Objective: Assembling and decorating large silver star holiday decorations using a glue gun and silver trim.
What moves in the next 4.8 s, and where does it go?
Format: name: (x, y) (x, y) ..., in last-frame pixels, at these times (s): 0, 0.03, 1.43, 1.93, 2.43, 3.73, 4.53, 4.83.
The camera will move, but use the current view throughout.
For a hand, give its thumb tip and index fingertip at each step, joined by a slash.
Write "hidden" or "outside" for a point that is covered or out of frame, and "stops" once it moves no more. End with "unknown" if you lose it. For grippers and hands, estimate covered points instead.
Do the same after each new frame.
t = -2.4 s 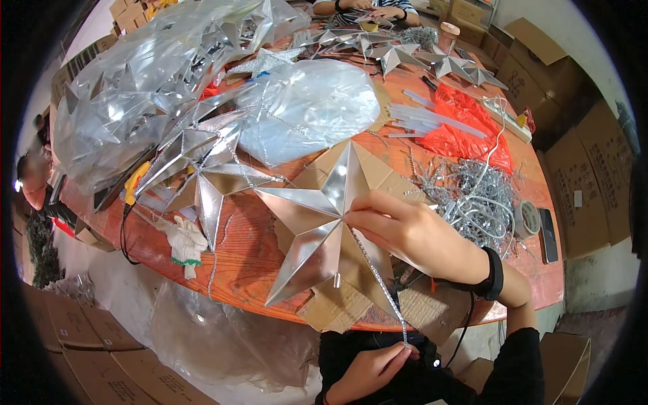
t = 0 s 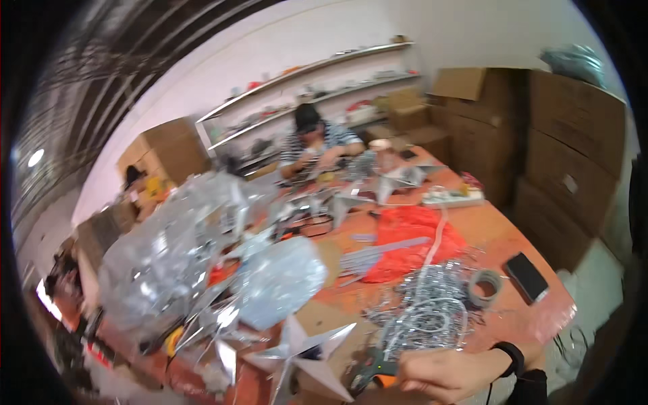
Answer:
dark green glue gun: (373, 369) (373, 369) (373, 369) (393, 366) (371, 322) (350, 343) (385, 356) (384, 360)
right hand: (410, 386)/(411, 381) (412, 393)/(413, 388) (404, 361)/(393, 349) (408, 380)/(407, 353) (381, 350)/(376, 323) (356, 360)/(355, 349) (394, 373)/(397, 360) (394, 376)/(393, 358)

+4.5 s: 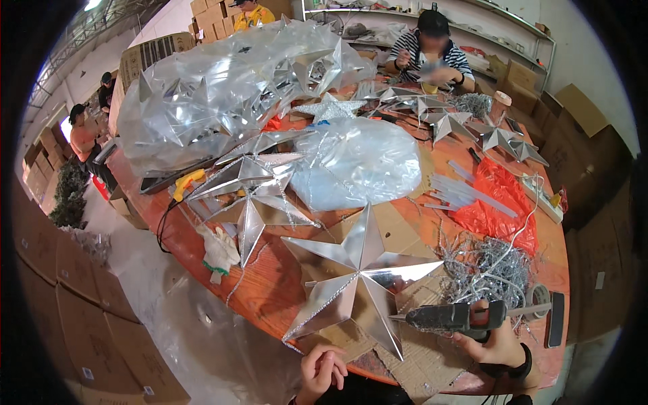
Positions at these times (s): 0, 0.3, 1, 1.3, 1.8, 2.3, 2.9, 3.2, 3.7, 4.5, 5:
dark green glue gun: (458, 319) (452, 321) (467, 340) (475, 353) (471, 352) (470, 353) (434, 324) stops
silver beaded trim strand: hidden hidden hidden hidden hidden hidden hidden hidden hidden (586, 316) (540, 350)
left hand: (327, 352)/(338, 352) (325, 351)/(336, 352) (326, 353)/(337, 352) (326, 352)/(337, 352) (325, 352)/(336, 351) (325, 352)/(336, 352) (316, 352)/(327, 353) (320, 354)/(331, 354) (325, 355)/(336, 355) (320, 352)/(329, 354) (323, 379)/(329, 378)
right hand: (454, 343)/(460, 327) (449, 345)/(457, 324) (462, 362)/(466, 338) (469, 374)/(473, 350) (468, 374)/(473, 354) (467, 373)/(472, 351) (479, 312)/(483, 301) (519, 272)/(516, 266) (519, 263)/(519, 257) (617, 292)/(619, 271) outside

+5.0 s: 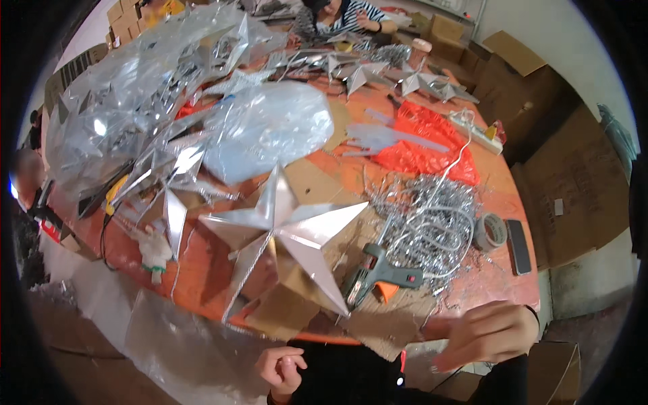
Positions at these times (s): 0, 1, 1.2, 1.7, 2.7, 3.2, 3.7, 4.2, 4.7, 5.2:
silver beaded trim strand: (497, 277) (342, 358) (343, 362) (341, 364) (337, 357) (337, 356) (341, 359) (355, 349) (344, 319) (326, 303)
left hand: (277, 358)/(284, 356) (344, 374)/(346, 366) (339, 373)/(340, 365) (355, 375)/(334, 356) (339, 367)/(333, 363) (341, 366)/(334, 361) (343, 369)/(334, 361) (344, 372)/(343, 367) (375, 384)/(382, 375) (382, 384)/(400, 355)
right hand: (448, 361)/(436, 359) (367, 369)/(346, 366) (373, 362)/(349, 359) (367, 365)/(340, 360) (359, 370)/(347, 358) (361, 369)/(347, 358) (365, 363)/(351, 350) (375, 315)/(367, 298) (326, 268)/(308, 241) (292, 251)/(283, 234)

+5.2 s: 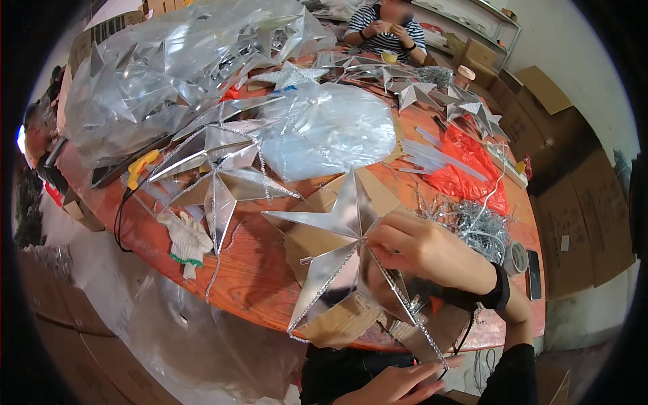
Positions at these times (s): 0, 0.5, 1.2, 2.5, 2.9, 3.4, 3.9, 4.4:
silver beaded trim strand: (410, 311) (410, 311) (411, 310) (411, 307) (412, 308) (392, 320) (379, 327) (365, 308)
left hand: (441, 386)/(459, 360) (443, 383)/(463, 352) (445, 379)/(458, 351) (449, 376)/(466, 349) (450, 383)/(466, 359) (451, 391)/(446, 384) (414, 403)/(403, 399) (343, 378)/(334, 362)

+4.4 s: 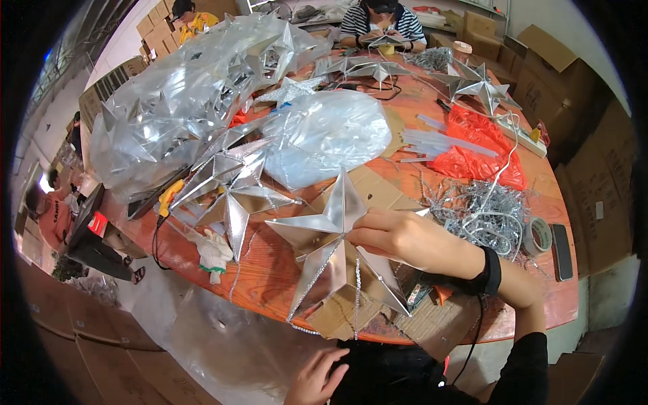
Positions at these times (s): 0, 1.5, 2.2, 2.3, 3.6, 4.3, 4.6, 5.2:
silver beaded trim strand: (357, 299) (394, 290) (392, 288) (391, 288) (393, 286) (384, 289) (388, 293) (333, 313)
left hand: (350, 369)/(343, 354) (414, 338)/(427, 341) (416, 334)/(430, 336) (416, 334)/(429, 336) (414, 326)/(426, 327) (404, 341)/(413, 337) (390, 365)/(400, 354) (333, 378)/(341, 366)
right hand: (377, 252)/(362, 237) (375, 256)/(364, 240) (375, 257)/(367, 241) (375, 257)/(366, 242) (376, 258)/(370, 241) (385, 236)/(378, 222) (420, 228)/(413, 215) (434, 295)/(423, 259)

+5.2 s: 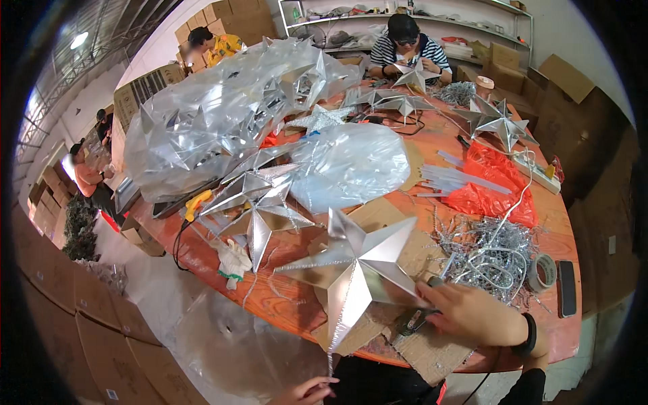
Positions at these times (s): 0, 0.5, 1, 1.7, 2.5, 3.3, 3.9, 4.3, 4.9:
dark green glue gun: (417, 316) (417, 316) (417, 316) (462, 289) (413, 260) (406, 257) (420, 265) (433, 282) (436, 284)
silver beaded trim strand: (337, 326) (314, 299) stops
left hand: (328, 391)/(338, 380) (300, 372)/(305, 369) (331, 360)/(342, 359) (330, 338)/(342, 341) (326, 334)/(339, 336) stops
right hand: (432, 321)/(426, 287) (461, 306)/(468, 295) (456, 300)/(464, 289) (483, 319)/(488, 284) (430, 291)/(434, 277) (429, 283)/(434, 271) (441, 296)/(447, 281) (451, 313)/(457, 295) (451, 314)/(457, 297)

